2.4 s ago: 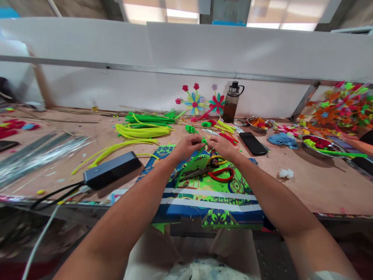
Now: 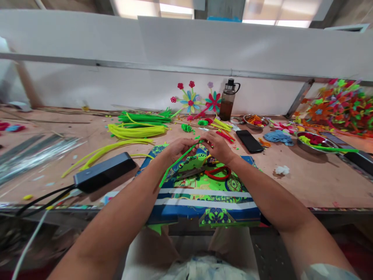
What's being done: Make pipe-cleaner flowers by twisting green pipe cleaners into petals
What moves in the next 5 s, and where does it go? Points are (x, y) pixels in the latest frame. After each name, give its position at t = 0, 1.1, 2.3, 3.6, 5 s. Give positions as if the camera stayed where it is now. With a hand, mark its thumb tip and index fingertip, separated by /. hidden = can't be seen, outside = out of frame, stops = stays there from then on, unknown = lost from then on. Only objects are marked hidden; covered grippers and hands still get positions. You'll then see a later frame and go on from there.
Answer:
green pipe cleaner with looped petals: (197, 142) (199, 139) (199, 139) (187, 133) (187, 136)
orange pipe-cleaner piece: (264, 142) (264, 142) (264, 142) (196, 130) (196, 133)
left hand: (197, 142)/(198, 144) (202, 143)/(199, 145) (201, 143)/(199, 145) (195, 132)/(193, 133) (200, 138)/(196, 137)
right hand: (202, 143)/(199, 143) (202, 142)/(203, 144) (201, 140)/(204, 144) (199, 133)/(203, 134) (198, 137)/(203, 138)

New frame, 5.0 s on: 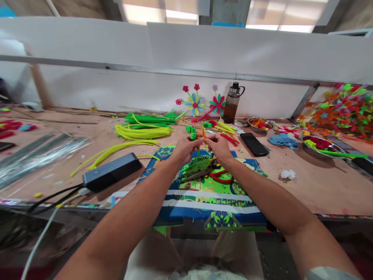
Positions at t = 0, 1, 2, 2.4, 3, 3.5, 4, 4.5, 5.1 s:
green pipe cleaner with looped petals: (193, 138) (190, 136) (188, 133) (190, 133) (191, 131) (190, 131) (191, 132) (197, 134) (202, 139)
orange pipe-cleaner piece: (203, 135) (201, 137) (198, 141) (207, 134) (209, 134) (214, 132) (229, 127) (287, 163) (287, 163)
left hand: (206, 140)/(202, 140) (202, 136)/(197, 138) (199, 137)/(195, 135) (193, 137)/(193, 135) (195, 135)/(194, 134) (193, 133)/(191, 133) (199, 134)/(193, 136) (202, 137)/(200, 137) (208, 139)/(205, 143)
right hand: (203, 139)/(208, 141) (202, 142)/(204, 142) (201, 145)/(204, 146) (209, 138)/(212, 138) (210, 137)/(214, 137) (215, 134)/(218, 136) (229, 129)/(233, 133) (219, 128)/(221, 130) (206, 138)/(208, 140)

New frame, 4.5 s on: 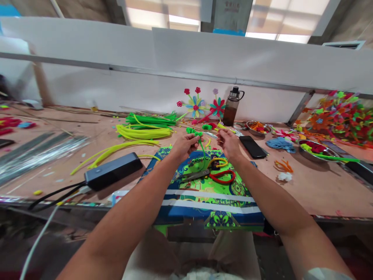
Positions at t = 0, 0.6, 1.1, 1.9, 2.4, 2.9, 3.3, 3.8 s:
green pipe cleaner with looped petals: (198, 135) (203, 141) (204, 143) (205, 142) (205, 141) (206, 144) (206, 142) (191, 134)
left hand: (203, 139)/(201, 139) (208, 141)/(205, 145) (207, 142)/(203, 145) (208, 143)/(204, 143) (209, 145)/(206, 144) (205, 148)/(209, 146) (207, 147)/(207, 146) (191, 134)/(188, 135)
right hand: (219, 130)/(221, 133) (207, 140)/(208, 142) (207, 143)/(207, 142) (208, 143)/(206, 145) (210, 144)/(209, 145) (209, 146)/(212, 149) (209, 145)/(212, 148) (203, 143)/(205, 147)

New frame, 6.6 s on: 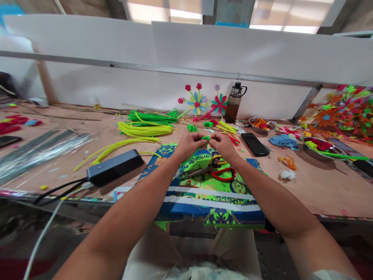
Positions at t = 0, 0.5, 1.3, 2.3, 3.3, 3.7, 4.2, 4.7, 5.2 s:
green pipe cleaner with looped petals: (206, 138) (204, 138) (205, 140) (205, 138) (203, 138) (206, 139) (206, 140) (201, 133) (199, 130)
left hand: (209, 143)/(208, 142) (206, 139)/(204, 140) (207, 141)/(206, 142) (206, 139)/(204, 139) (208, 139)/(204, 140) (211, 142)/(208, 143) (209, 142)/(207, 141) (203, 133)/(198, 134) (203, 132)/(196, 130)
right hand: (210, 142)/(211, 144) (209, 141)/(207, 136) (210, 143)/(206, 141) (209, 141)/(208, 137) (210, 134)/(211, 140) (209, 138)/(210, 141) (209, 136)/(210, 139) (199, 145)/(198, 143) (199, 144)/(203, 145)

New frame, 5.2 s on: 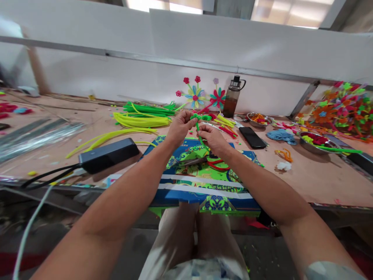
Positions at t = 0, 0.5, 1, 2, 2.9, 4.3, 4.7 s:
green pipe cleaner with looped petals: (196, 119) (201, 123) (202, 124) (201, 130) (204, 127) stops
left hand: (200, 121)/(193, 120) (200, 127)/(196, 126) (202, 128)/(197, 127) (205, 125)/(203, 129) (209, 132)/(206, 132) (209, 129)/(205, 131) (209, 129)/(205, 131)
right hand: (196, 133)/(200, 135) (211, 129)/(207, 130) (207, 125)/(203, 126) (204, 132)/(207, 134) (207, 130)/(209, 132) stops

